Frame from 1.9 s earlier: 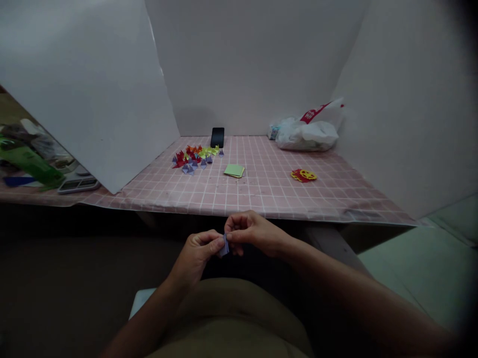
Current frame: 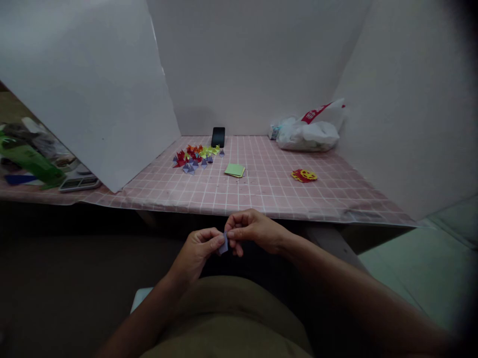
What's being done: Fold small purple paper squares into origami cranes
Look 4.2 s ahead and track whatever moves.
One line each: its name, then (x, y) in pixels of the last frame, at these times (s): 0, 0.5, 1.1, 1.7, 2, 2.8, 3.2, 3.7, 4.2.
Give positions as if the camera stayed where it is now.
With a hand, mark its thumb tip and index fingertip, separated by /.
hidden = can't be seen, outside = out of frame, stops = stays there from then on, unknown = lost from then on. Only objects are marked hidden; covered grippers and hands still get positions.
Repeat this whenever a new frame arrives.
purple origami paper: (224, 245) (226, 245) (225, 248) (227, 237) (226, 235) (234, 220) (239, 209) (237, 219) (235, 222)
left hand: (227, 236)/(226, 248) (227, 238)/(225, 248) (229, 241)/(226, 248) (228, 235)/(227, 245) (227, 232)/(228, 243) (232, 215)/(233, 228) (242, 210)/(238, 217) (237, 208)/(236, 219) (232, 214)/(234, 226)
right hand: (225, 236)/(228, 236) (227, 238)/(229, 237) (220, 236)/(228, 240) (224, 227)/(231, 236) (222, 229)/(229, 234) (232, 207)/(238, 220) (237, 218)/(244, 223) (240, 221)/(243, 226) (235, 221)/(242, 230)

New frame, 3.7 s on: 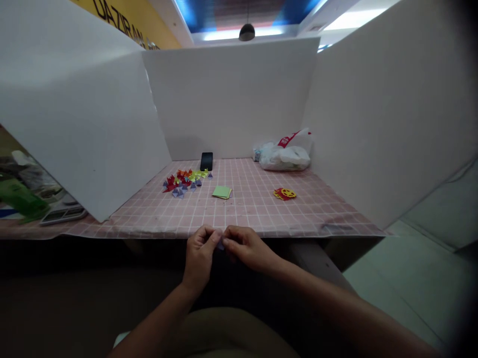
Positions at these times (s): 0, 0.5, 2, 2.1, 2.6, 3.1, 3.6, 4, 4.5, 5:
purple origami paper: (221, 242) (219, 245) (220, 254) (220, 253) (223, 254) (218, 249) (214, 247) (213, 254) (234, 282) (214, 253)
left hand: (221, 231)/(220, 242) (216, 237)/(219, 249) (225, 254)/(221, 267) (226, 255)/(224, 266) (225, 251)/(224, 263) (218, 248)/(215, 258) (215, 247)/(214, 249) (213, 252)/(212, 255) (230, 280)/(235, 286) (214, 253)/(213, 256)
right hand: (224, 243)/(227, 249) (220, 244)/(226, 253) (218, 245)/(226, 256) (219, 245)/(229, 256) (219, 244)/(230, 256) (218, 249)/(227, 259) (218, 247)/(225, 255) (219, 254)/(217, 226) (223, 244)/(218, 224) (219, 255)/(220, 255)

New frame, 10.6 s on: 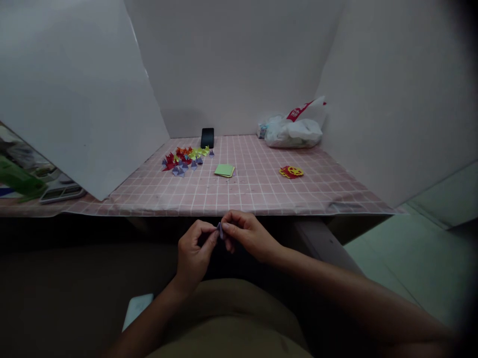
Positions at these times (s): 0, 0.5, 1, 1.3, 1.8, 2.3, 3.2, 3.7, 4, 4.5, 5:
purple origami paper: (220, 231) (221, 231) (220, 231) (222, 231) (220, 224) (218, 225) (220, 229) (221, 221) (221, 224) (221, 228) (223, 223)

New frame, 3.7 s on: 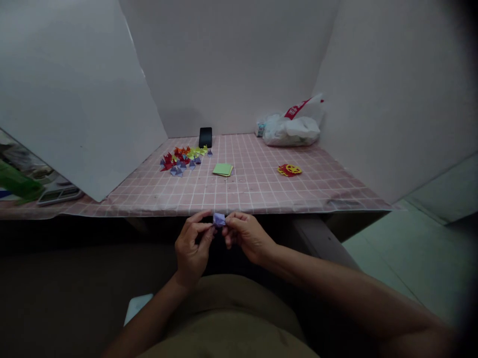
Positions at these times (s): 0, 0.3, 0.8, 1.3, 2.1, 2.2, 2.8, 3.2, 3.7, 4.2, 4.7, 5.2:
purple origami paper: (219, 220) (219, 223) (219, 227) (221, 222) (220, 230) (220, 229) (221, 227) (220, 231) (217, 234) (221, 245) (222, 247) (223, 249)
left hand: (212, 228)/(213, 229) (215, 230)/(218, 231) (215, 230)/(217, 231) (215, 229)/(216, 231) (216, 234)/(218, 237) (215, 234)/(217, 237) (214, 229)/(213, 231) (217, 226)/(214, 226) (217, 227)/(217, 229) (219, 233)/(215, 233) (220, 234)/(217, 236) (220, 233)/(217, 239)
right hand: (224, 221)/(227, 225) (223, 225)/(224, 225) (222, 225)/(221, 230) (225, 220)/(228, 223) (220, 220)/(225, 227) (219, 225)/(225, 230) (224, 231)/(230, 232) (224, 241)/(223, 248) (213, 244)/(222, 256) (216, 232)/(221, 235) (216, 233)/(222, 234) (218, 236)/(222, 237)

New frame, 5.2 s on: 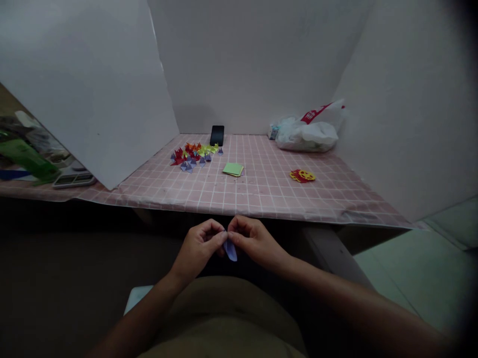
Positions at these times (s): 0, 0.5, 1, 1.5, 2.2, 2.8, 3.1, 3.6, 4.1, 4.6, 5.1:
purple origami paper: (231, 250) (228, 247) (223, 233) (226, 232) (224, 227) (226, 229) (227, 231) (226, 237) stops
left hand: (229, 233)/(226, 239) (224, 230)/(222, 238) (216, 228)/(215, 230) (223, 230)/(216, 228) (224, 229)/(224, 223) (225, 229)/(227, 226) (226, 229)/(225, 229) stops
right hand: (227, 236)/(231, 237) (224, 237)/(228, 236) (231, 238)/(228, 230) (234, 225)/(233, 224) (227, 228)/(229, 226) (226, 231)/(227, 226) (226, 233)/(226, 227) (229, 233)/(220, 227) (230, 230)/(222, 224) (228, 227)/(229, 229) (226, 233)/(227, 230)

